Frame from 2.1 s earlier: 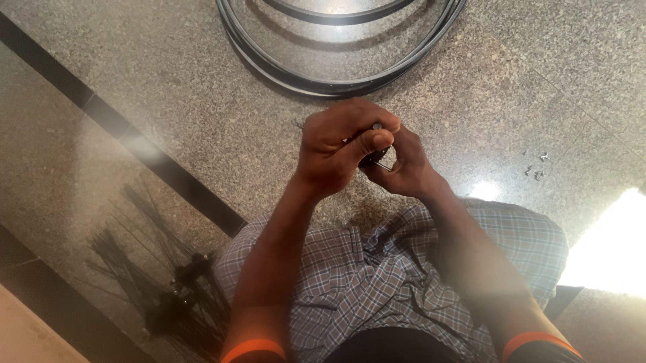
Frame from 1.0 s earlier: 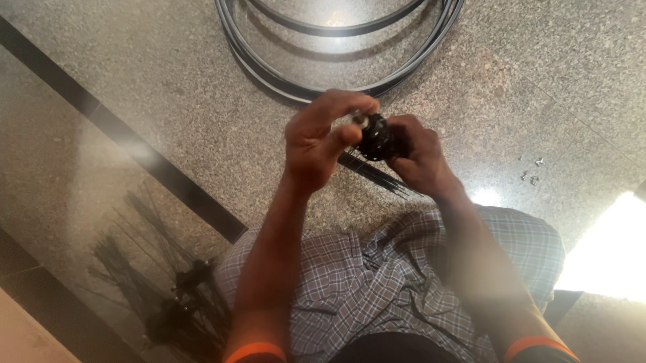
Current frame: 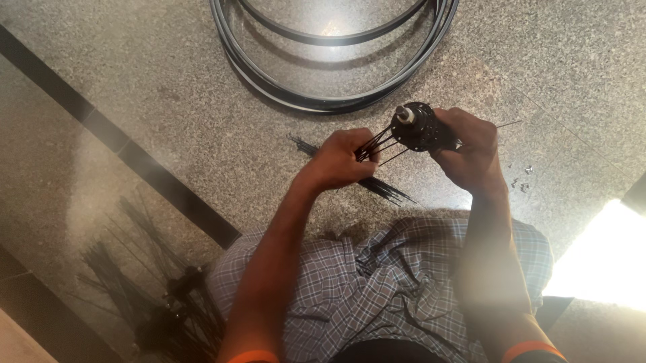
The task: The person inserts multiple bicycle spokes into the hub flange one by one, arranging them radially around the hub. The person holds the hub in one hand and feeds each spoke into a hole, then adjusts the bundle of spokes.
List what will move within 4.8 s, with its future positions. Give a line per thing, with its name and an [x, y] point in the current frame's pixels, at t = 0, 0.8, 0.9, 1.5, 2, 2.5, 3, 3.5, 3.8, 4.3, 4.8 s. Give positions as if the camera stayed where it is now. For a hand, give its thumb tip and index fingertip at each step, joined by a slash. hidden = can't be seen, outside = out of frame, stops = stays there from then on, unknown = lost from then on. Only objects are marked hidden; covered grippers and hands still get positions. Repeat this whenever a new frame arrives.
black bicycle hub with threaded spokes: [419, 127] [411, 132] [412, 138] [378, 217] [379, 235] [361, 171] [308, 160] [284, 148] [284, 144] [281, 144] [271, 158]
small bunch of black spokes: hidden hidden hidden hidden hidden hidden hidden hidden hidden [387, 164] [405, 148]
left hand: [371, 167]/[371, 162] [341, 117]/[342, 126] [336, 105]/[331, 123] [412, 150]/[360, 177] [424, 124]/[391, 142] [369, 143]/[357, 94] [282, 119]/[290, 119] [223, 129]/[246, 134] [199, 128]/[233, 128] [198, 122]/[234, 122] [179, 127]/[216, 131]
right hand: [429, 142]/[426, 114] [419, 137]/[419, 117] [416, 145]/[419, 120] [390, 215]/[392, 178] [374, 181]/[372, 189] [362, 141]/[355, 144] [308, 139]/[307, 127] [371, 174]/[376, 160] [363, 171]/[358, 162] [374, 157]/[379, 155] [396, 139]/[396, 136]

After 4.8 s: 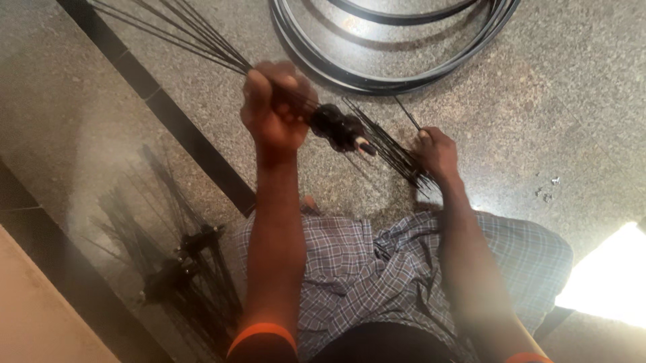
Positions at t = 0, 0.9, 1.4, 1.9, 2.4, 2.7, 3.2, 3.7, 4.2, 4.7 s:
black bicycle hub with threaded spokes: [337, 128] [383, 146] [384, 145] [391, 156] [391, 156] [383, 151] [371, 135] [378, 147] stops
small bunch of black spokes: [430, 143] [483, 181] [486, 179] [474, 179] [465, 174] [452, 170] [486, 173] [548, 237] [535, 238] [509, 187]
left hand: [252, 80]/[286, 91] [334, 92]/[352, 106] [336, 96]/[355, 110] [343, 106]/[363, 119] [345, 108]/[367, 120] [326, 98]/[349, 113] [287, 74]/[320, 87] [312, 83]/[332, 100] [335, 95]/[332, 109] [326, 87]/[330, 100]
right hand: [423, 133]/[422, 130] [483, 183]/[485, 168] [481, 186]/[486, 168] [461, 179]/[458, 160] [444, 169]/[442, 153] [415, 150]/[416, 142] [488, 170]/[480, 154] [561, 270]/[563, 237] [550, 258]/[536, 220] [473, 186]/[463, 159]

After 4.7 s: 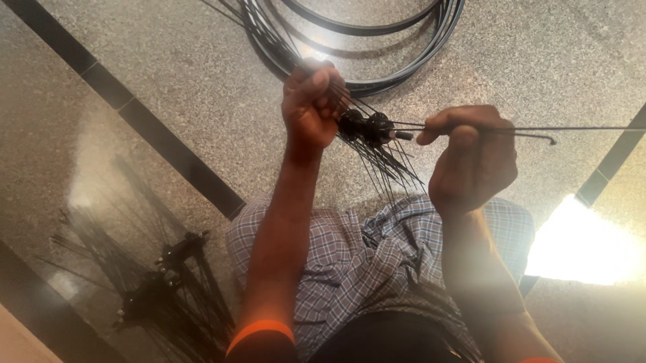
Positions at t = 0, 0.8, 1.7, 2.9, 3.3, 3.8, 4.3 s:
black bicycle hub with threaded spokes: [366, 128] [363, 128] [364, 125] [367, 121] [366, 119] [346, 111] [321, 90]
small bunch of black spokes: [495, 130] [484, 106] [474, 102] hidden hidden hidden hidden
left hand: [323, 75]/[326, 88] [318, 74]/[326, 83] [319, 71]/[327, 77] [314, 70]/[321, 74] [318, 74]/[325, 80] [291, 76]/[301, 83] [224, 71]/[246, 76]
right hand: [469, 131]/[453, 117] [397, 118]/[383, 113] [388, 112]/[378, 107] [372, 119]/[378, 99] [433, 116]/[416, 110] [388, 139]/[391, 133] [378, 144]/[377, 159]

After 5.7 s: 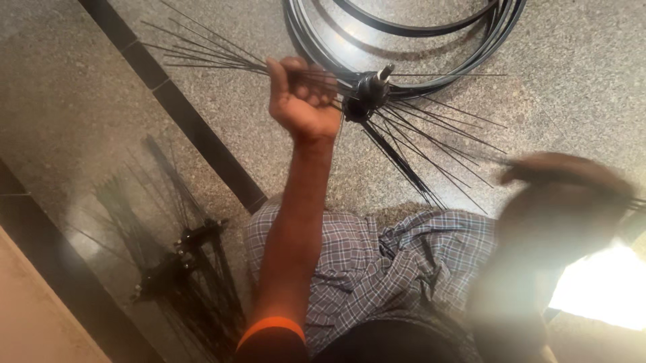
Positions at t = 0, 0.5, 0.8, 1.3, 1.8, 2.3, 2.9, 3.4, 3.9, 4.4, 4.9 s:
black bicycle hub with threaded spokes: [366, 96] [366, 102] [370, 101] [376, 103] [379, 105] [380, 106] [384, 102] [376, 107] [376, 113] [385, 108] [381, 112]
small bunch of black spokes: [555, 179] [482, 168] [488, 172] [484, 171] [473, 161] [481, 139] [440, 121] hidden hidden hidden hidden
left hand: [267, 62]/[295, 75] [269, 67]/[298, 79] [272, 66]/[302, 79] [276, 66]/[306, 79] [281, 70]/[311, 83] [285, 72]/[313, 83] [294, 72]/[320, 83] [278, 72]/[308, 85] [281, 64]/[311, 81] [297, 67]/[323, 83] [290, 66]/[319, 83]
right hand: [556, 169]/[545, 154] [433, 157]/[430, 138] [437, 160]/[434, 142] [439, 153]/[431, 137] [431, 141]/[424, 133] [434, 124]/[426, 122] [404, 115]/[416, 100] [407, 168]/[406, 169] [380, 178]/[383, 169] [375, 183]/[378, 182] [389, 181]/[387, 180]

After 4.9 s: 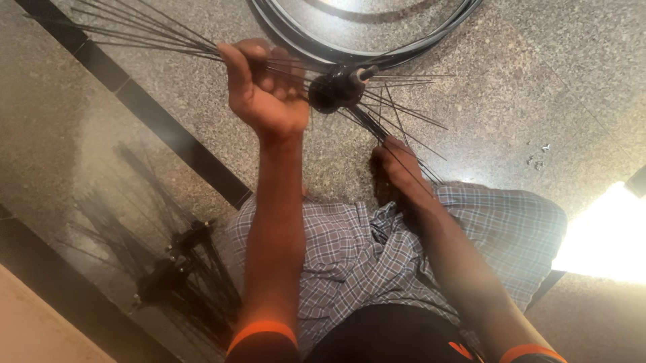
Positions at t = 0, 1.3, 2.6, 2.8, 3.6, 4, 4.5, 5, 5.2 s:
black bicycle hub with threaded spokes: [336, 89] [309, 87] [335, 100] [340, 107] [336, 116] [337, 134] [348, 143] [353, 139] [353, 137]
small bunch of black spokes: hidden [384, 145] [595, 122] [549, 122] [531, 163] [523, 174] [470, 188] [426, 173] [421, 156]
left hand: [220, 54]/[258, 68] [185, 58]/[226, 65] [231, 41]/[269, 60] [240, 43]/[275, 71] [241, 43]/[273, 78] [234, 57]/[279, 82] [252, 69]/[296, 96] [265, 74]/[307, 94] [270, 76]/[313, 94]
right hand: [380, 153]/[378, 151] [372, 133]/[374, 141] [584, 112]/[554, 111] [537, 101]/[508, 105] [595, 168]/[550, 130] [525, 179]/[529, 164] [466, 196]/[459, 169] [394, 149]/[399, 144] [400, 140]/[403, 130]

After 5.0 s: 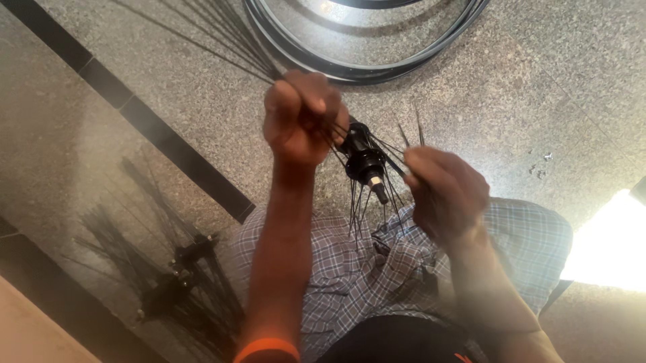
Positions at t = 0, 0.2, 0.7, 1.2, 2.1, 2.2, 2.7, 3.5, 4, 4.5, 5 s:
black bicycle hub with threaded spokes: [363, 156] [363, 154] [358, 136] [351, 118] stops
small bunch of black spokes: [436, 189] [429, 170] [439, 147] [446, 125] [519, 145] [508, 150] [515, 126] [463, 127] [414, 160] [443, 145] [502, 105]
left hand: [276, 93]/[317, 112] [281, 95]/[324, 111] [270, 61]/[306, 84] [255, 43]/[290, 72] [258, 45]/[291, 77] [259, 44]/[291, 77] [255, 45]/[290, 74] [253, 45]/[288, 72] [253, 45]/[289, 72] [261, 44]/[290, 78] [259, 44]/[291, 75]
right hand: [403, 164]/[409, 160] [408, 154]/[411, 145] [421, 138]/[419, 131] [424, 120]/[421, 114] [523, 140]/[505, 134] [509, 131]/[476, 132] [531, 126]/[534, 113] [412, 126]/[405, 114] [383, 166]/[387, 154] [421, 149]/[422, 129] [495, 110]/[469, 98]

